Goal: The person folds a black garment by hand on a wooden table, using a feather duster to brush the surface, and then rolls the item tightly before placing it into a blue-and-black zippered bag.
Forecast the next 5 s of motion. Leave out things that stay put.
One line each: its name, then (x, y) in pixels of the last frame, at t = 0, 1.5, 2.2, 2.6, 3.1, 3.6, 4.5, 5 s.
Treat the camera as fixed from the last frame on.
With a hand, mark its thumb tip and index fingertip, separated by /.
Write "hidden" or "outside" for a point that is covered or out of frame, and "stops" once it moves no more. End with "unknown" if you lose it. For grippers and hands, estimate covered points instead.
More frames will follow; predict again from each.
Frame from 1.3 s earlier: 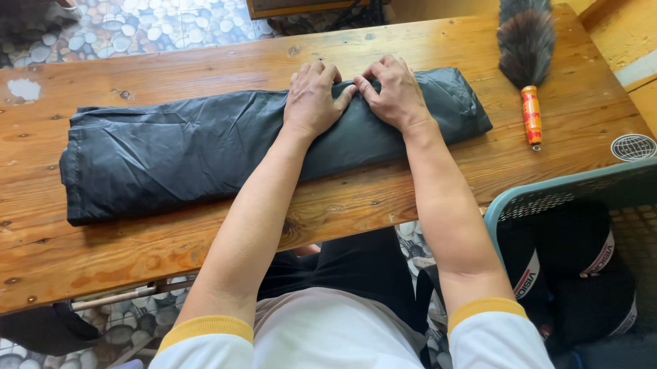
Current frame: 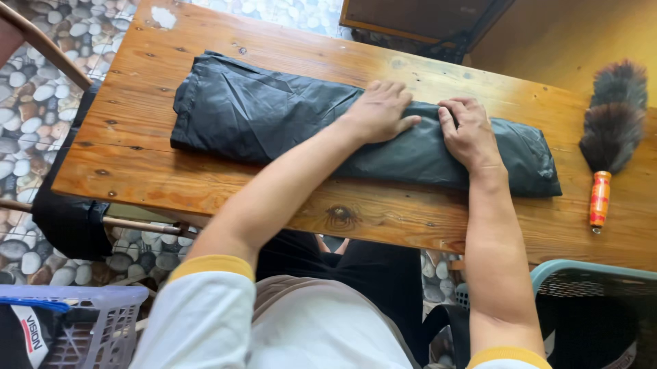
black folded garment: (361, 133) (361, 132) (372, 135) (371, 133) (368, 131) (370, 132) (371, 128) (376, 131)
left hand: (420, 119)/(409, 102) (244, 74)/(238, 60) (251, 70)/(239, 38) (275, 91)/(261, 74) (257, 90)/(256, 68) (194, 106)/(156, 98) (211, 104)/(190, 91) (251, 140)/(206, 83)
right hand: (441, 110)/(440, 104) (254, 113)/(259, 83) (252, 119)/(258, 90) (256, 122)/(261, 92) (253, 110)/(258, 84) (251, 112)/(260, 89) (252, 111)/(259, 87) (256, 116)/(260, 88)

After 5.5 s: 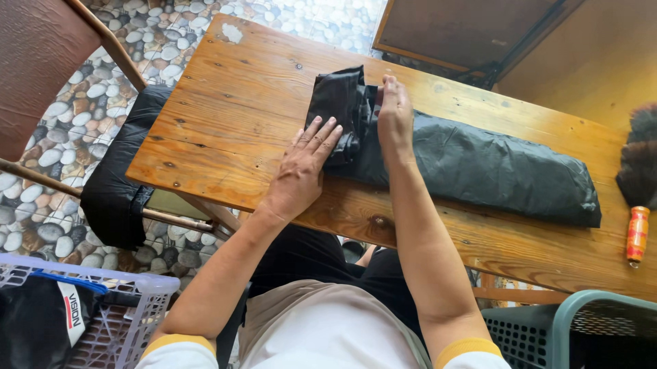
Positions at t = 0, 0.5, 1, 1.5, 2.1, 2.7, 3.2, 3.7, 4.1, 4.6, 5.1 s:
black folded garment: (436, 156) (449, 159) (453, 161) (453, 160) (457, 163) (458, 159) (453, 156) (467, 159) (471, 158) (472, 154) (467, 157)
left hand: (317, 168)/(341, 129) (324, 173)/(347, 141) (352, 146)/(351, 110) (350, 162)/(352, 129) (327, 144)/(307, 132) (344, 137)/(326, 115) (338, 143)/(328, 105) (359, 168)/(365, 119) (359, 177)/(355, 124) (356, 175)/(372, 139) (361, 176)/(368, 136)
right hand: (391, 78)/(383, 77) (354, 111)/(366, 88) (352, 113)/(360, 101) (320, 113)/(337, 96) (329, 107)/(340, 93) (362, 95)/(351, 80) (373, 97)/(370, 89) (395, 84)/(380, 94) (389, 106)/(393, 91) (397, 112)/(413, 89) (410, 119)/(420, 102)

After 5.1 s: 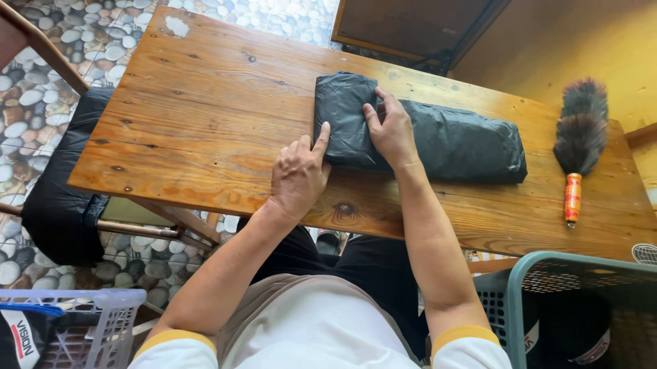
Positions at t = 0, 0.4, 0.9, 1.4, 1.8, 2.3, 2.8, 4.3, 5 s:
black folded garment: (423, 138) (419, 141) (417, 143) (424, 145) (414, 143) (410, 142) (410, 141) (399, 134) (379, 130)
left hand: (325, 165)/(328, 125) (321, 164)/(327, 127) (316, 173)/(322, 130) (375, 125)/(357, 105) (370, 133)/(356, 107) (371, 135)/(357, 108) (373, 130)/(355, 108) (367, 119)/(352, 94) (354, 171)/(357, 120)
right hand: (367, 106)/(376, 88) (351, 110)/(364, 101) (346, 116)/(361, 104) (385, 100)/(384, 91) (473, 96)/(464, 97) (551, 133)/(554, 128) (506, 159)/(505, 170) (440, 158)/(465, 143) (432, 121)/(407, 138)

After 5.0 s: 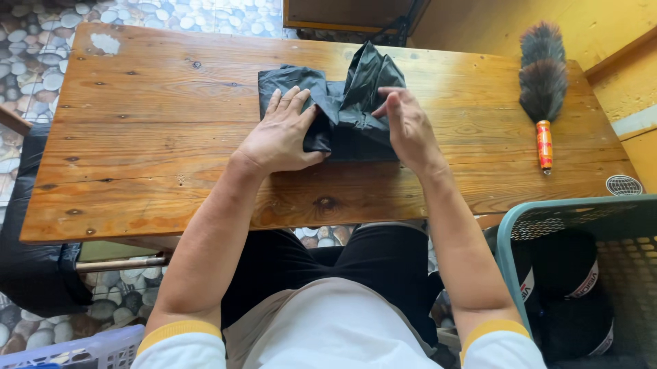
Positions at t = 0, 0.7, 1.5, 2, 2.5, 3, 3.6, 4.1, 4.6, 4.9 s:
black folded garment: (341, 115) (377, 118) (381, 123) (383, 122) (385, 117) (383, 116) (356, 119) (342, 107) (335, 105) (330, 100)
left hand: (325, 162)/(318, 108) (343, 145)/(319, 110) (405, 93)/(388, 83) (402, 88)/(394, 84) (404, 81)/(395, 79) (404, 77)/(394, 78) (399, 58)/(398, 65) outside (311, 159)/(306, 101) (312, 144)/(303, 94)
right hand: (392, 96)/(371, 117) (460, 112)/(469, 113) (462, 124)/(466, 129) (464, 121)/(469, 125) (422, 127)/(426, 132) (403, 132)/(413, 130) (409, 138)/(408, 102) (401, 140)/(402, 101) (362, 135)/(378, 103) (345, 117)/(354, 85)

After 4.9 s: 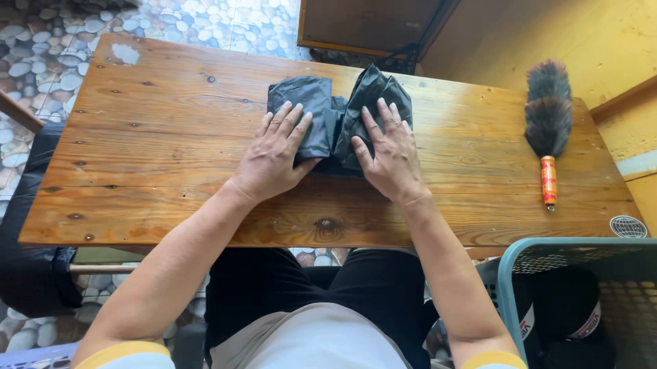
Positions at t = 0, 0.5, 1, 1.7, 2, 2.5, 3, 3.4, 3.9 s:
left hand: (318, 164)/(312, 115) (332, 164)/(323, 116) (329, 174)/(333, 132) (334, 175)/(334, 132) (336, 179)/(333, 135) (337, 178)/(333, 132) (337, 181)/(332, 139) (346, 179)/(333, 142) (360, 157)/(333, 142)
right hand: (352, 140)/(363, 110) (336, 152)/(336, 125) (354, 129)/(353, 108) (341, 139)/(331, 116) (339, 135)/(333, 115) (339, 141)/(327, 117) (339, 132)/(340, 101) (332, 135)/(336, 106) (349, 119)/(351, 95)

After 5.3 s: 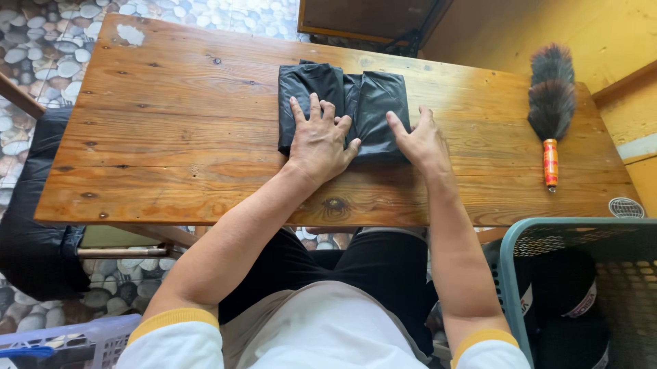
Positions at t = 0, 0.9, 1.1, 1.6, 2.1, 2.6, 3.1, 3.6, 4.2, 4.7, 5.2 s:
black folded garment: (347, 113) (328, 92) (313, 101) (320, 102) (355, 85) (350, 87) (355, 97) (355, 103) (353, 152) (354, 153) (354, 157)
left hand: (360, 144)/(341, 126) (330, 124)/(334, 111) (313, 77)/(305, 82) (307, 88)/(284, 82) (330, 91)/(318, 66) (335, 100)/(311, 88) (350, 116)/(319, 87) (354, 123)/(324, 91) (368, 125)/(342, 111) (373, 133)/(343, 125) (370, 128)/(351, 108)
right hand: (389, 115)/(422, 107) (330, 146)/(354, 98) (320, 157)/(317, 109) (349, 106)/(346, 103) (354, 111)/(377, 83) (368, 102)/(440, 54) (364, 97)/(387, 54) (366, 99)/(379, 92) (346, 99)/(357, 75) (362, 93)/(368, 122) (362, 96)/(370, 124)

